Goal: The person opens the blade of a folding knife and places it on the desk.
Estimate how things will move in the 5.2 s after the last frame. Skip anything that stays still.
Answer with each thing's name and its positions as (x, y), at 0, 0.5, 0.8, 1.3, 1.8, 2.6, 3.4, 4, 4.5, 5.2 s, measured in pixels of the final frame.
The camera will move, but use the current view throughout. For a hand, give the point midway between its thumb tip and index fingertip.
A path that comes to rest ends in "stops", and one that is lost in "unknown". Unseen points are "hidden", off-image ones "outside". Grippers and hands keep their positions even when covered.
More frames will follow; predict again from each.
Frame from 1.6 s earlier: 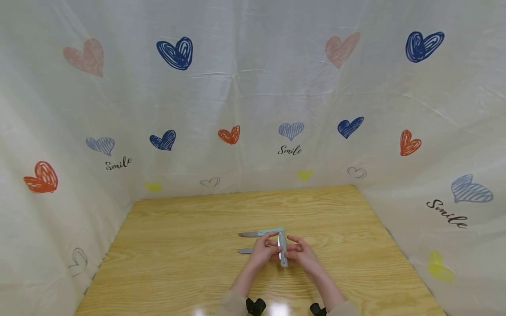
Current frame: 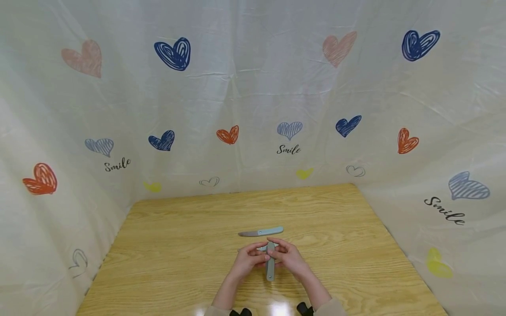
left hand: (266, 252) (264, 251) (264, 251) (262, 252) (260, 252) (254, 247) (250, 246) (245, 247) (242, 248) (240, 251)
right hand: (266, 247) (266, 247) (267, 247) (268, 247) (269, 247) (272, 245) (275, 245) (277, 246) (280, 247) (284, 245)

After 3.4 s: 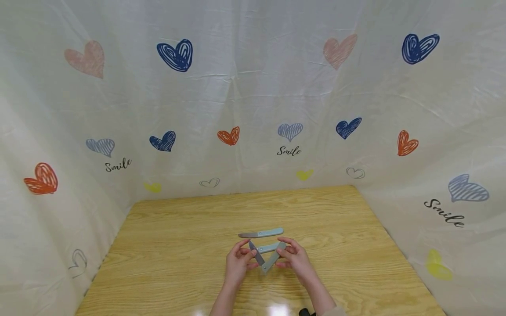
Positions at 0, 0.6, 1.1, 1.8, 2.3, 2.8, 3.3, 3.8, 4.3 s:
left hand: (250, 247) (245, 248) (242, 249) (240, 252) (240, 255) (239, 255) (240, 256) (240, 262) (240, 270)
right hand: (276, 246) (278, 247) (281, 248) (285, 246) (286, 247) (288, 247) (290, 250) (287, 257) (290, 265)

